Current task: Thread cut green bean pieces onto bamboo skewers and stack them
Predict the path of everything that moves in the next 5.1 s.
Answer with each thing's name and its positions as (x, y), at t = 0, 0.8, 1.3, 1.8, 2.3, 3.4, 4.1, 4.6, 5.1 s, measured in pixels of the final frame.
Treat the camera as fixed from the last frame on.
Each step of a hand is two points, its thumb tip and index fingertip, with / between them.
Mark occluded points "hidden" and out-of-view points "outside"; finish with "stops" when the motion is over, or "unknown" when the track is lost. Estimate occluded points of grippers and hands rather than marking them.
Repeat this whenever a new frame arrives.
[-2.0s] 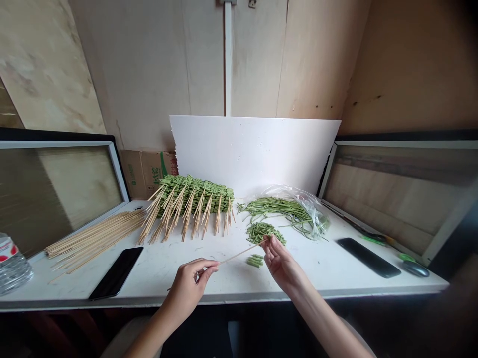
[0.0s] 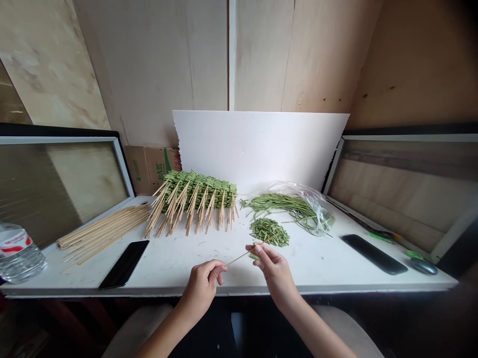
bamboo skewer: (238, 259) (233, 245) (234, 250) (238, 254) (239, 255) (240, 256) (240, 257) (241, 257) (239, 262)
cut green bean piece: (252, 249) (236, 243) (238, 248) (241, 253) (241, 255) (242, 256) (242, 257) (244, 257) (247, 254)
cut green bean piece: hidden hidden hidden (270, 239) (266, 237) (267, 238) (265, 240) (269, 239) (250, 253)
left hand: (223, 263)/(226, 274) (221, 257)/(223, 266) (220, 258)/(222, 269) (221, 262)/(222, 274) (222, 265)/(223, 276) (222, 265)/(223, 277) (223, 267)/(223, 278) (226, 268)/(224, 276) (231, 271)/(230, 279)
right hand: (255, 248)/(251, 246) (263, 244)/(264, 241) (263, 250)/(266, 251) (275, 233)/(269, 234) (274, 233)/(268, 233) (274, 233)/(269, 235) (273, 235)/(268, 235) (273, 235)/(270, 235) (250, 251)/(247, 253)

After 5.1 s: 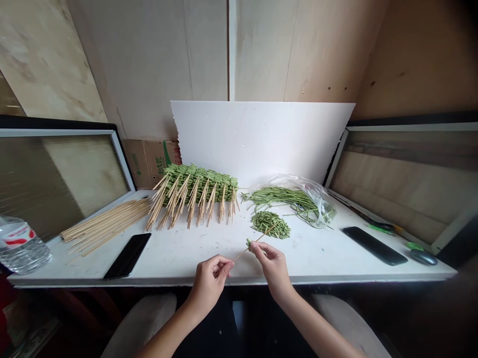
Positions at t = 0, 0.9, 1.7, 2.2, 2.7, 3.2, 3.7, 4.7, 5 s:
bamboo skewer: (240, 254) (236, 242) (241, 247) (240, 248) (238, 247) (239, 252) (233, 240) (240, 245) (240, 245)
cut green bean piece: (248, 246) (239, 240) (243, 246) (242, 248) (241, 245) (245, 249) (236, 238) (242, 244) (241, 245)
cut green bean piece: (251, 245) (242, 238) (246, 244) (244, 246) (243, 244) (247, 247) (238, 237) (245, 243) (244, 244)
cut green bean piece: hidden hidden (267, 230) (268, 234) (267, 230) (249, 245) (241, 236) (247, 243) (246, 243)
left hand: (232, 262)/(232, 269) (224, 255)/(223, 260) (226, 259)/(225, 267) (222, 259)/(222, 266) (219, 256)/(220, 262) (223, 261)/(226, 266) (217, 252)/(218, 256) (220, 257)/(222, 260) (220, 257)/(221, 260)
right hand: (251, 243)/(248, 245) (263, 238)/(261, 237) (275, 226)/(270, 226) (274, 228)/(270, 231) (273, 228)/(268, 229) (251, 245)/(250, 249) (257, 244)/(256, 240) (276, 227)/(272, 226) (275, 228)/(271, 228)

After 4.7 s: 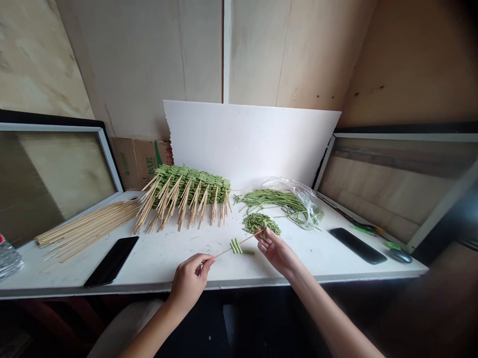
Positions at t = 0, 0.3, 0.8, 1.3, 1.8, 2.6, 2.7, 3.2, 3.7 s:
cut green bean piece: (259, 233) (259, 232) (259, 231) (258, 233) (241, 246) (236, 241) (237, 243) stops
cut green bean piece: (248, 252) (248, 252) (248, 252) (248, 252) (252, 244) (260, 232) (259, 233) (257, 234) (255, 237)
right hand: (267, 229)/(263, 228) (266, 230)/(262, 230) (267, 230)/(262, 228) (264, 231)/(260, 230) (244, 245)/(242, 246) (263, 230)/(260, 230) (266, 229)/(261, 229) (264, 229)/(261, 231) (262, 232)/(257, 233)

